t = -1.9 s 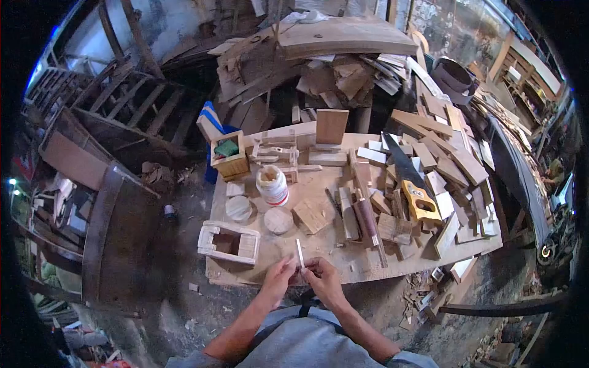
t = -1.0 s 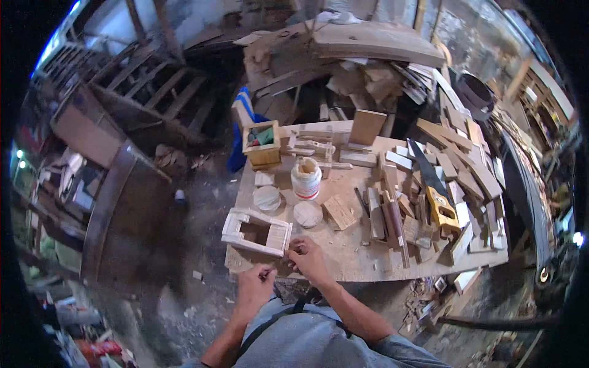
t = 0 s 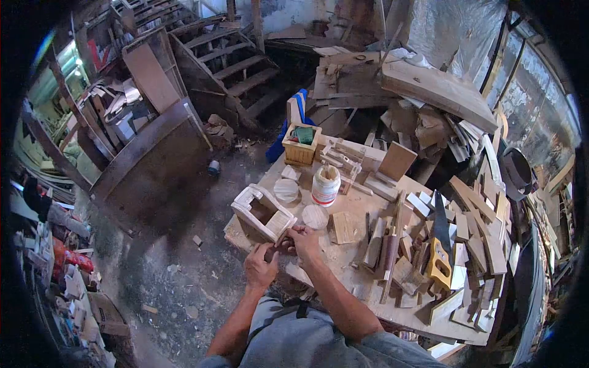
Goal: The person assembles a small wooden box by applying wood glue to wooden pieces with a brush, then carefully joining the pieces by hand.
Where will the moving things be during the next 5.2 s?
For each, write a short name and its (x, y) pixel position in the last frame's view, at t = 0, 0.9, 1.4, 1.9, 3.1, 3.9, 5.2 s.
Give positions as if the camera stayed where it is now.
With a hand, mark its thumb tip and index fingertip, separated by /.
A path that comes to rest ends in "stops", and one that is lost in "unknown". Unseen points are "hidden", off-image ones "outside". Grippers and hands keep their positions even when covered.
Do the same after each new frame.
left hand: (275, 252)/(271, 245) (264, 248)/(255, 237) (263, 247)/(265, 229) (263, 247)/(265, 230) (262, 248)/(266, 231) (228, 204)/(227, 190) (234, 206)/(235, 189)

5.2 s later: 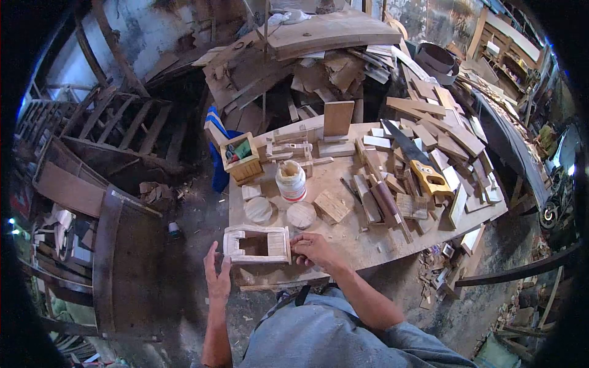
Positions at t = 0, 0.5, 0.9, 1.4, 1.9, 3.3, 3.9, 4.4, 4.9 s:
small pale wooden box with curved sides: (257, 245) (257, 245) (257, 245) (257, 245) (255, 245) (229, 247) (230, 245) (234, 243) (236, 244)
thin wooden strip: (289, 246) (289, 245) (288, 245) (309, 228) (312, 236) stops
left hand: (227, 260)/(215, 243) (227, 259)/(217, 244) (227, 260)/(217, 245) (280, 272)/(223, 262) (282, 263)/(221, 255) (231, 266)/(203, 260) (230, 266)/(203, 254) (231, 263)/(206, 251) (234, 264)/(208, 251)
right hand: (292, 247)/(290, 245) (290, 250)/(291, 246) (291, 250)/(290, 247) (308, 248)/(308, 236) (288, 246)/(286, 240) (249, 260)/(246, 251) (251, 264)/(247, 259) stops

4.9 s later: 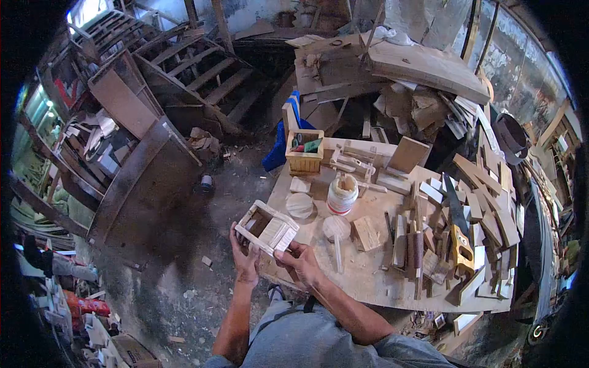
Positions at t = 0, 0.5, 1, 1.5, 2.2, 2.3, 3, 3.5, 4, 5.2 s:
small pale wooden box with curved sides: (267, 228) (269, 228) (269, 231) (269, 231) (268, 235) (266, 236) (274, 237) (270, 238) (274, 234) (294, 242)
thin wooden strip: (338, 254) (338, 254) (338, 254) (338, 254) (338, 254) (338, 254) (338, 254) (338, 254) (338, 254) (314, 253)
left hand: (257, 246)/(236, 222) (260, 246)/(238, 223) (261, 250)/(240, 225) (262, 249)/(239, 225) (266, 255)/(235, 226) (268, 257)/(232, 227) (259, 254)/(243, 229) (254, 254)/(242, 220) (252, 252)/(262, 203) (286, 262)/(294, 234)
right hand: (276, 252)/(273, 244) (275, 251)/(272, 244) (276, 253)/(273, 246) (273, 255)/(273, 250) (275, 262)/(274, 254) (279, 263)/(277, 255) (298, 262)/(299, 245) (301, 263)/(317, 221) (294, 267)/(301, 220) (309, 264)/(313, 257)

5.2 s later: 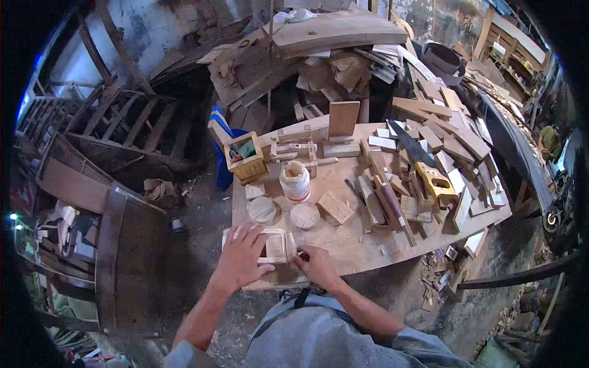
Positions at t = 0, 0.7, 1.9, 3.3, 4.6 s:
small pale wooden box with curved sides: (267, 246) (260, 246) (260, 246) (260, 244) (250, 247)
left hand: (270, 268)/(264, 239) (267, 268)/(271, 233) (266, 263)/(272, 234) (266, 262)/(271, 235) (290, 260)/(290, 255)
right hand: (294, 259)/(295, 251) (290, 250)/(288, 249) (287, 246)/(287, 250) (285, 244)/(285, 248) (289, 166)/(288, 161)

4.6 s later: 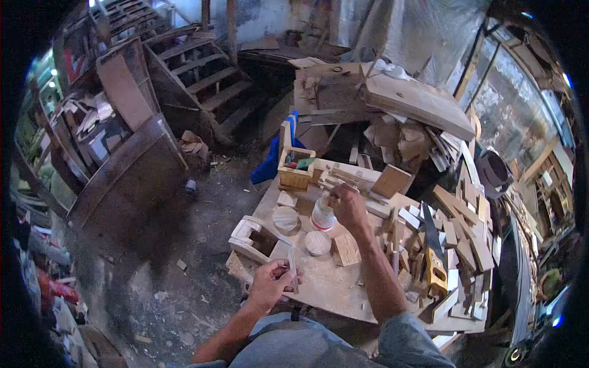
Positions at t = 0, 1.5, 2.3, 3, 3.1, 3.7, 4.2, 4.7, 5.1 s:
small pale wooden box with curved sides: (259, 242) (259, 242) (259, 242) (267, 247) (266, 245) (255, 253) (259, 246) (262, 247) (260, 251)
thin wooden strip: (293, 267) (315, 211) (315, 279) stops
wooden-handled glue brush: (330, 199) (351, 194) (347, 269) (324, 271) (319, 266) (309, 259) (304, 283) (309, 278) (306, 278)
left hand: (293, 271)/(295, 266) (315, 207)/(316, 204) (312, 285)/(310, 265) (261, 265)/(285, 231) (257, 264)/(281, 227) (247, 277)/(264, 227) (252, 273)/(265, 221) (256, 274)/(269, 221) (251, 281)/(266, 225)
right hand: (333, 196)/(333, 192) (363, 189)/(366, 189) (363, 289)/(360, 285) (332, 288)/(329, 284) (329, 283)/(328, 279) (322, 273)/(324, 265) (321, 294)/(322, 286) (322, 289)/(325, 282) (323, 289)/(325, 282)

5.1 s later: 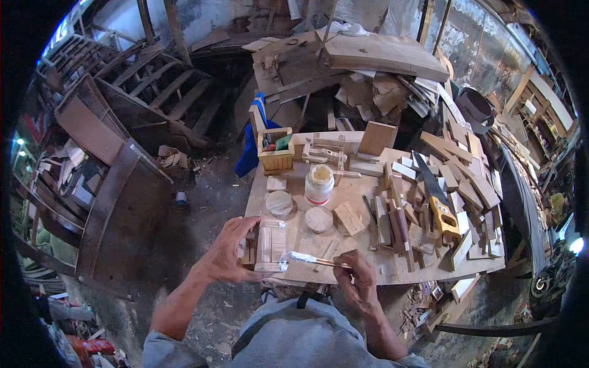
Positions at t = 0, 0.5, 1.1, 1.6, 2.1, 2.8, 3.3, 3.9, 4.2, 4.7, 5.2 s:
small pale wooden box with curved sides: (262, 246) (266, 251) (265, 255) (256, 254) (258, 250) (263, 260) (264, 261) (260, 241) (268, 241) (271, 240) (282, 236)
wooden-handled glue brush: (317, 260) (312, 255) (317, 252) (307, 264) (310, 280) (305, 252) (329, 205) (317, 173) stops
left hand: (262, 279)/(260, 218) (263, 286)/(266, 223) (265, 288)/(265, 228) (256, 290)/(249, 230) (258, 286)/(252, 225) (258, 292)/(259, 230) (257, 290)/(261, 232) (251, 265)/(265, 222) (255, 260)/(276, 221) (259, 261)/(281, 220) (270, 261)/(293, 214)
right hand: (337, 267)/(336, 260) (330, 262)/(329, 254) (337, 258)/(336, 251) (326, 270)/(323, 263) (329, 279)/(327, 272) (327, 258)/(325, 249) (349, 228)/(348, 221) (328, 166)/(324, 149) (334, 175)/(324, 168) (333, 258)/(338, 235) (315, 275)/(334, 247)

